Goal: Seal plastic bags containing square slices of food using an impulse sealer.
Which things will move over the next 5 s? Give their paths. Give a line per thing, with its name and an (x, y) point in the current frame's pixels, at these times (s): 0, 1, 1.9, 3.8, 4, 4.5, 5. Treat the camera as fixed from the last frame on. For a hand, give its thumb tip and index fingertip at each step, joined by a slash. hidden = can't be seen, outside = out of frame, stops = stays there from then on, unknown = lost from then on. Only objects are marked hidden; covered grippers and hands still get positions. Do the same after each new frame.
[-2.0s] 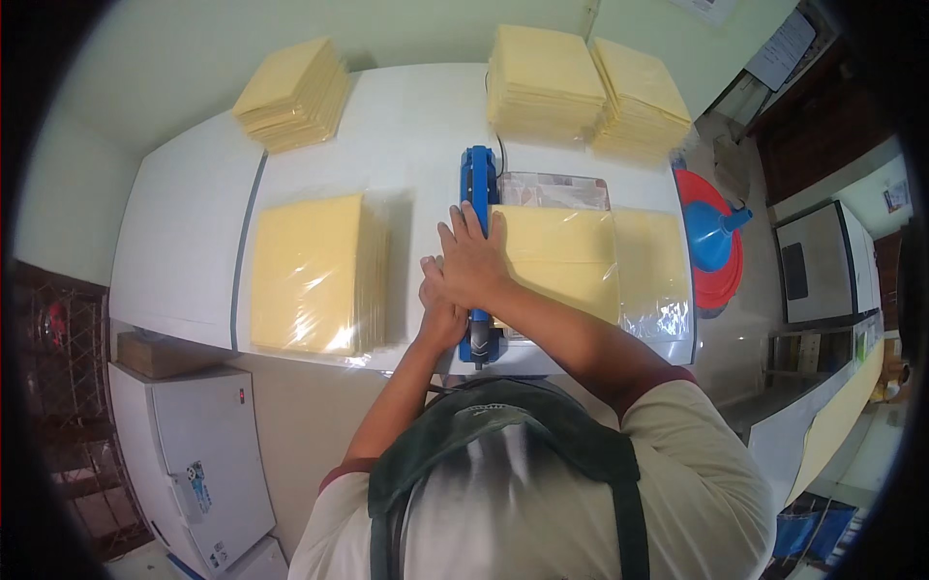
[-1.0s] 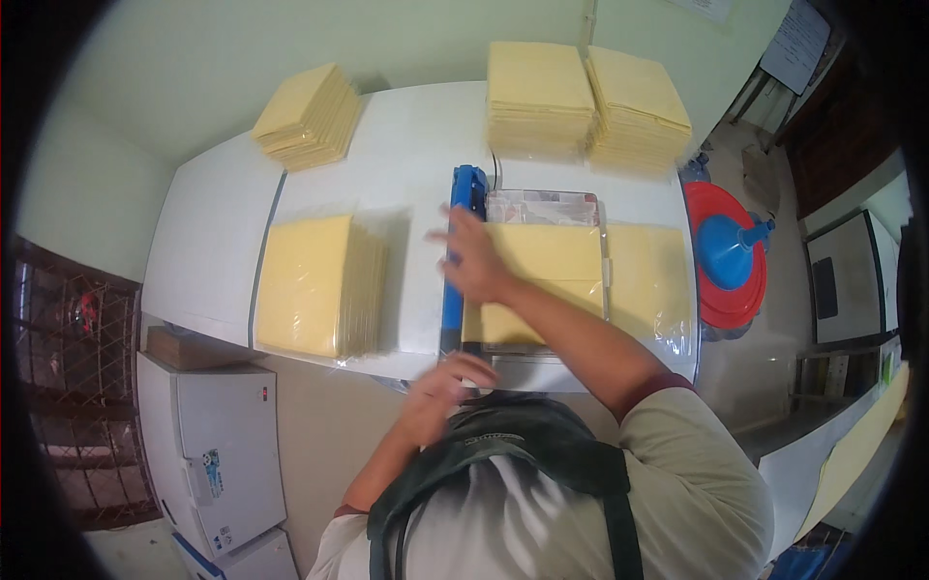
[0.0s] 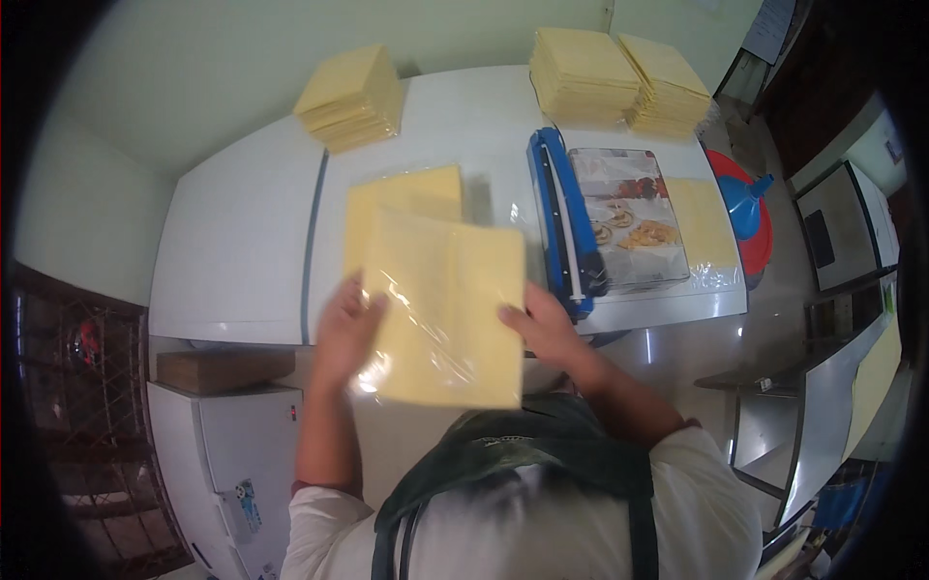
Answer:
bag of yellow sheets: (441, 310) (400, 229) (389, 244) stops
bag of yellow sheets: (703, 229) (694, 229) (736, 201) (607, 228) (606, 222) (618, 228) (618, 227)
left hand: (385, 293)/(380, 264) (424, 207)/(419, 188) (498, 207)/(517, 197) (589, 165)/(588, 140) (665, 254)/(648, 210) (558, 244)/(542, 209) (545, 251)/(526, 224)
right hand: (500, 305)/(491, 283) (675, 289)/(686, 276) (760, 122)/(754, 119) (625, 220)/(649, 188) (619, 222)/(645, 188) (569, 183)/(571, 157) (520, 224)/(530, 194)

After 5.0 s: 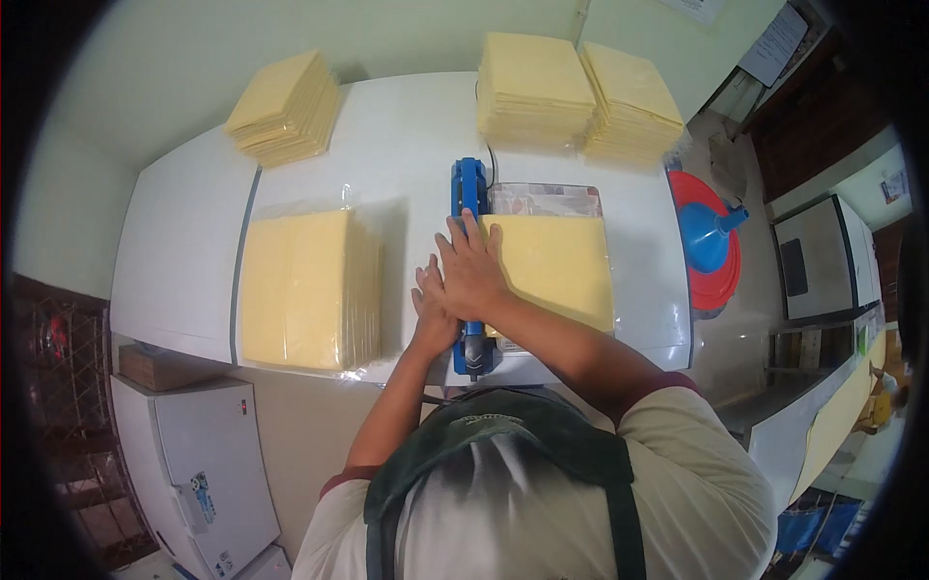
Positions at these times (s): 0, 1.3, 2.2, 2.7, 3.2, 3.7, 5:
bag of yellow sheets: (549, 271) (536, 291) (294, 375) (291, 290) (322, 290) (317, 291) (337, 170)
stack of bagged yellow sheets: (311, 291) (311, 291) (311, 291) (311, 291) (338, 297) (342, 294) (360, 181)
left hand: (462, 293)/(447, 260) (532, 363)/(548, 366) (255, 347)/(255, 312) (260, 285)/(255, 262) (305, 356)/(316, 346) (290, 338)/(321, 334) (313, 223)/(337, 212)
right hand: (427, 270)/(447, 233) (556, 227)/(568, 232) (359, 354)/(363, 330) (360, 284)/(377, 257) (390, 352)/(388, 342) (380, 359)/(392, 337) (413, 223)/(411, 224)

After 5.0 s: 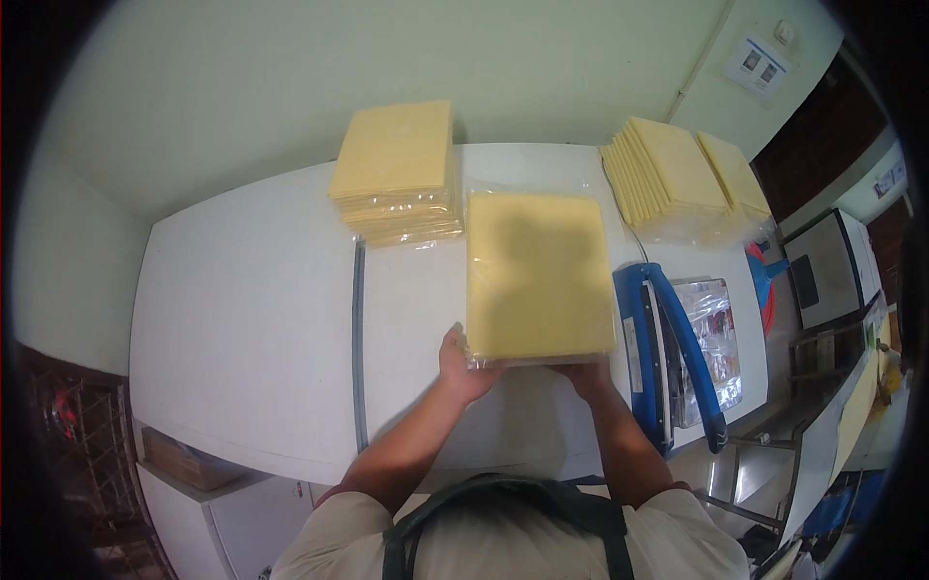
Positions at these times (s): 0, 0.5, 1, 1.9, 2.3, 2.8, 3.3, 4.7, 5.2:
bag of yellow sheets: (537, 275) (526, 204) (516, 162) (512, 150) stops
stack of bagged yellow sheets: (537, 281) (526, 215) (514, 177) (505, 171) stops
stack of bagged yellow sheets: (736, 188) (736, 188) (736, 188) (736, 188) (736, 188) (736, 188) (718, 195) (746, 242) (768, 311)
bag of yellow sheets: (736, 174) (736, 174) (736, 174) (736, 174) (736, 174) (736, 174) (736, 174) (740, 229) (750, 299)
left hand: (460, 323)/(494, 310) (459, 261)/(493, 250) (442, 231)/(481, 223) (497, 414)/(525, 430) (677, 481)/(671, 475) (735, 392)/(734, 390) (657, 262)/(652, 261) (699, 300)/(691, 304) (711, 377)/(711, 368)
right hand: (590, 324)/(566, 317) (576, 255)/(556, 259) (565, 213)/(542, 223) (587, 461)/(582, 450) (682, 458)/(680, 451) (748, 376)/(742, 372) (731, 260)/(729, 259) (724, 303)/(723, 304) (735, 365)/(732, 362)

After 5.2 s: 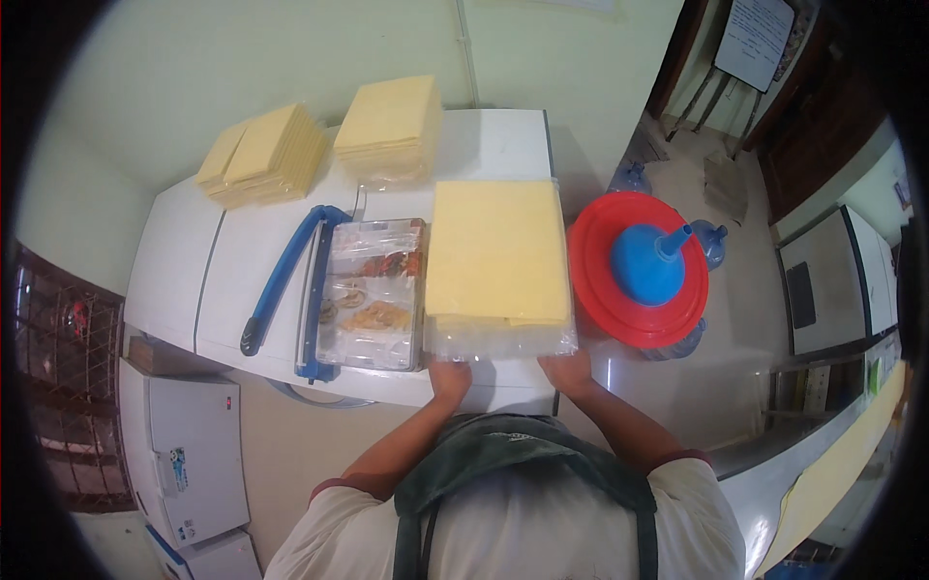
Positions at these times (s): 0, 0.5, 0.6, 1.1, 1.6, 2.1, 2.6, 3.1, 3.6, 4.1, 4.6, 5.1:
stack of bagged yellow sheets: (499, 264) (504, 306) stops
bag of yellow sheets: (498, 251) (515, 277) (515, 277) (510, 284) (408, 299) (408, 303) (394, 306) (391, 298) (362, 298) (369, 301) stops
left hand: (461, 350)/(462, 339) (452, 412)/(447, 418) (419, 382)/(423, 393) (443, 355)/(451, 376) (265, 216)/(297, 226) (263, 268)/(281, 266) (328, 254)/(329, 265) (320, 251)/(322, 263) (385, 323)/(379, 280) (355, 305)/(333, 266) (317, 321)/(322, 294) (252, 311)/(271, 292)
right hand: (541, 354)/(544, 350) (574, 386)/(579, 384) (601, 373)/(602, 365) (562, 366)/(560, 389) (432, 173)/(430, 199) (361, 271)/(402, 239) unknown

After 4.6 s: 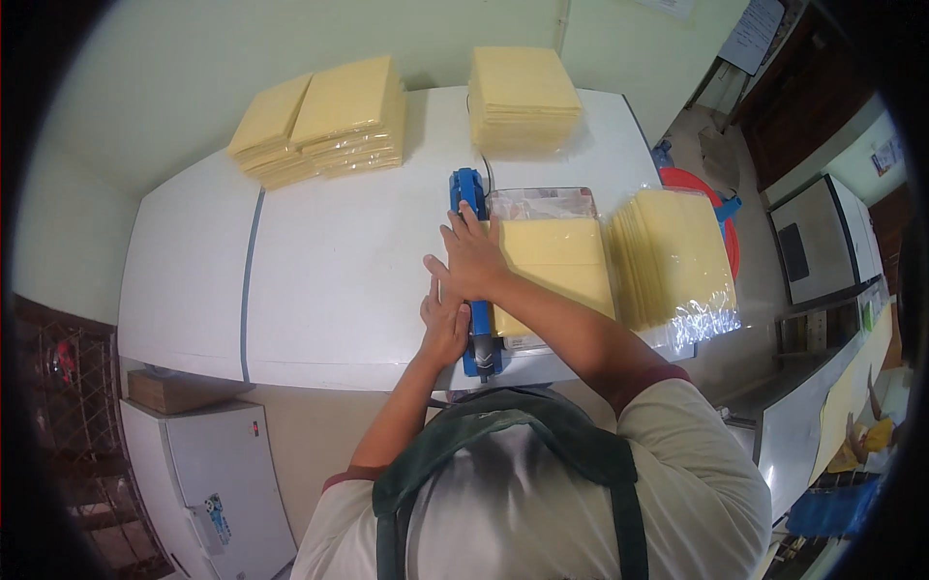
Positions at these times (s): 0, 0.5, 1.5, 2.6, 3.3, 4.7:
bag of yellow sheets: (552, 275) (552, 275) (541, 282) (365, 309) stops
bag of yellow sheets: (688, 258) (688, 258) (688, 258) (689, 257) (552, 285) (544, 273)
left hand: (464, 305)/(463, 274) (391, 303)/(398, 277) (540, 352)/(557, 363) (390, 310)/(368, 284) (372, 264)/(367, 249) (450, 238)/(474, 212)
right hand: (428, 257)/(447, 224) (432, 259)/(446, 229) (551, 225)/(562, 225) (709, 315)/(705, 315) (526, 223)/(550, 187) (555, 258)/(589, 225)

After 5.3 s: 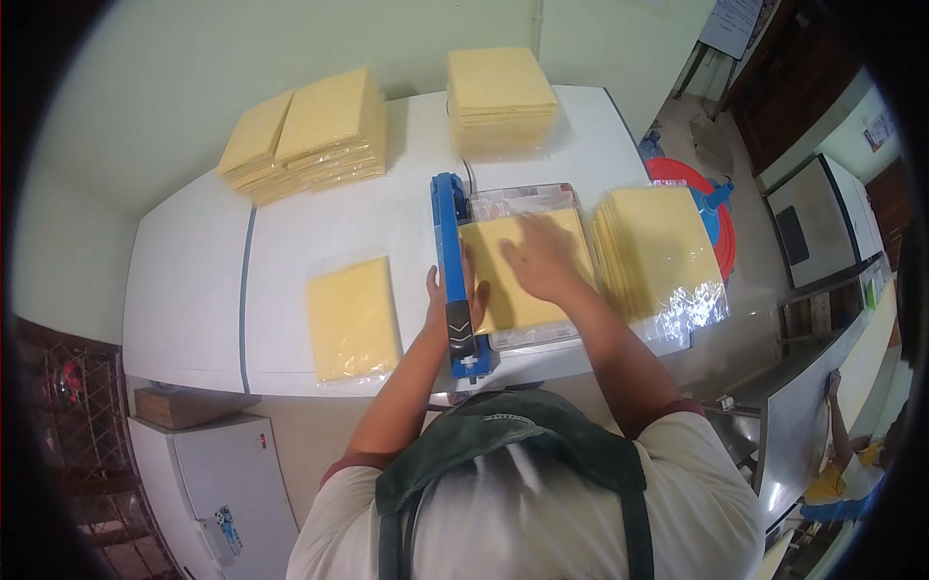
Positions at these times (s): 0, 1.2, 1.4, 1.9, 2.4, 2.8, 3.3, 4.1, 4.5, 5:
bag of yellow sheets: (525, 271) (542, 266) (542, 266) (524, 333) (344, 333) (349, 319) (342, 322) stops
bag of yellow sheets: (669, 252) (669, 252) (669, 252) (669, 252) (669, 252) (669, 252) (669, 252) (661, 245) (532, 289) (514, 289)
left hand: (479, 283)/(460, 246) (442, 345)/(477, 332) (532, 371)/(550, 376) (503, 353)/(517, 348) (323, 336)/(322, 317) (323, 341)/(311, 327) (393, 349)/(360, 322) (427, 258)/(434, 248) (402, 259)/(426, 250) (441, 246)/(437, 258)
right hand: (499, 248)/(517, 217) (424, 296)/(420, 262) (439, 264)/(432, 238) (544, 277)/(548, 279) (387, 334)/(389, 316) (391, 345)/(405, 320) (623, 311)/(634, 295) (705, 171)/(696, 172) (518, 241)/(552, 208) (508, 278)/(541, 234)

